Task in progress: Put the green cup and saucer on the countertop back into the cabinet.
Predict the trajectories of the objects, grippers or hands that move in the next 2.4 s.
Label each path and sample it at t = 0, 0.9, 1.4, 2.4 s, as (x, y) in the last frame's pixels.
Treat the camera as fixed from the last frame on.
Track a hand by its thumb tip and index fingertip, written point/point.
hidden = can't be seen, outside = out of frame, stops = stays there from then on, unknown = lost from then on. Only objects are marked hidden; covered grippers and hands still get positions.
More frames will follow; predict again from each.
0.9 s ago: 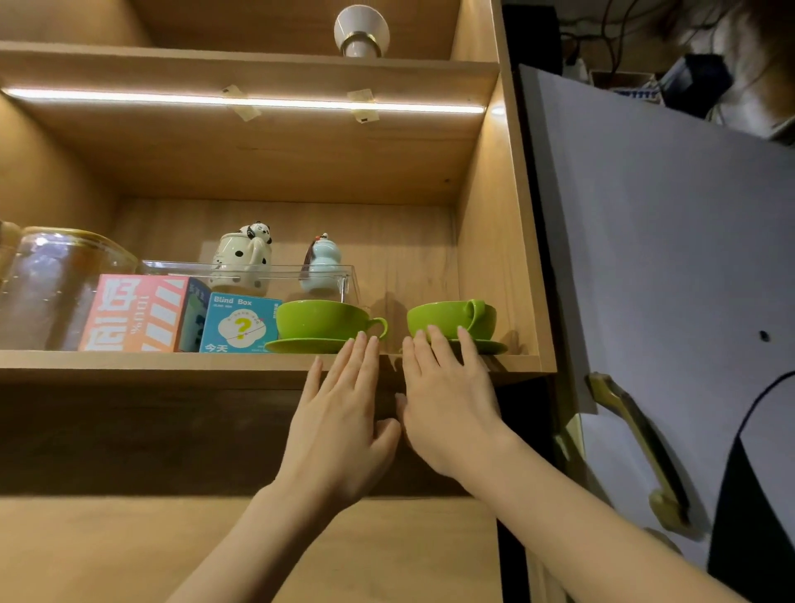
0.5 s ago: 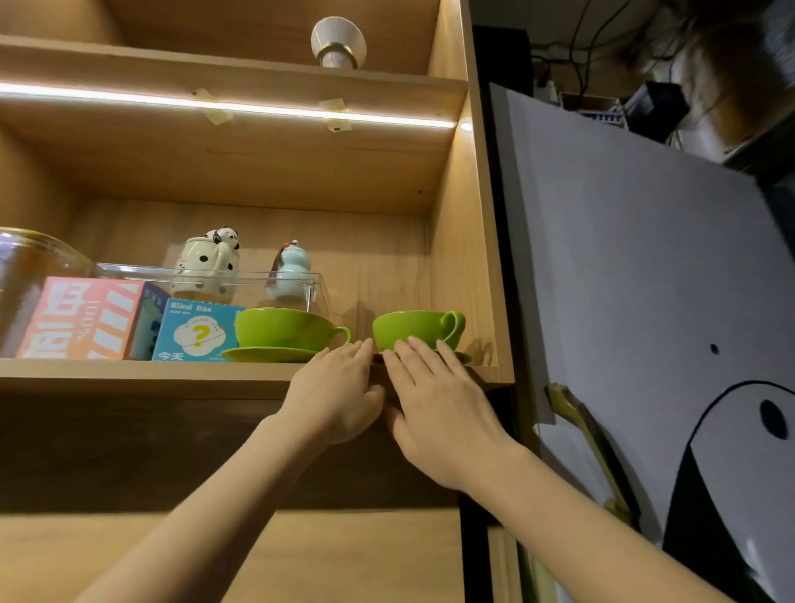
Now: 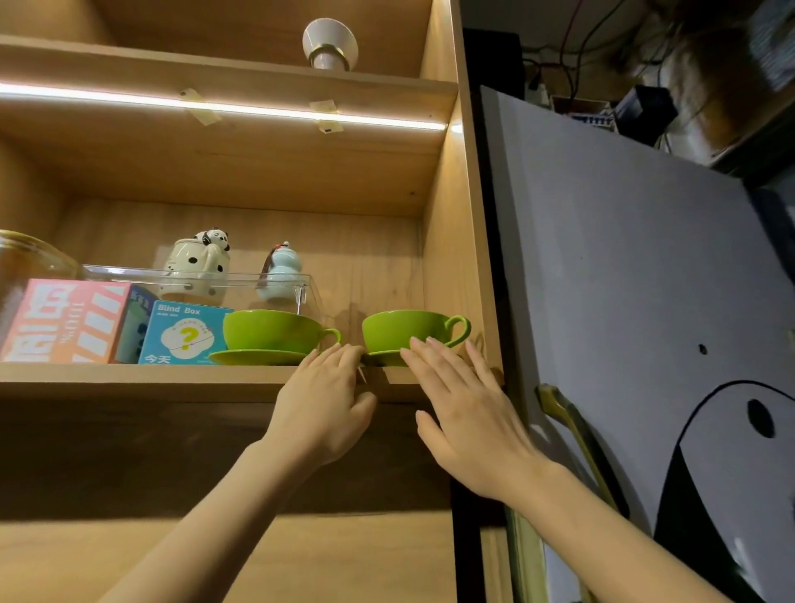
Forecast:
left hand: (372, 386)/(373, 344) (386, 399)/(386, 331) (375, 410)/(373, 332) (381, 415)/(372, 334)
right hand: (416, 412)/(404, 353) (426, 405)/(433, 335) (427, 399)/(429, 337) (424, 404)/(427, 338)

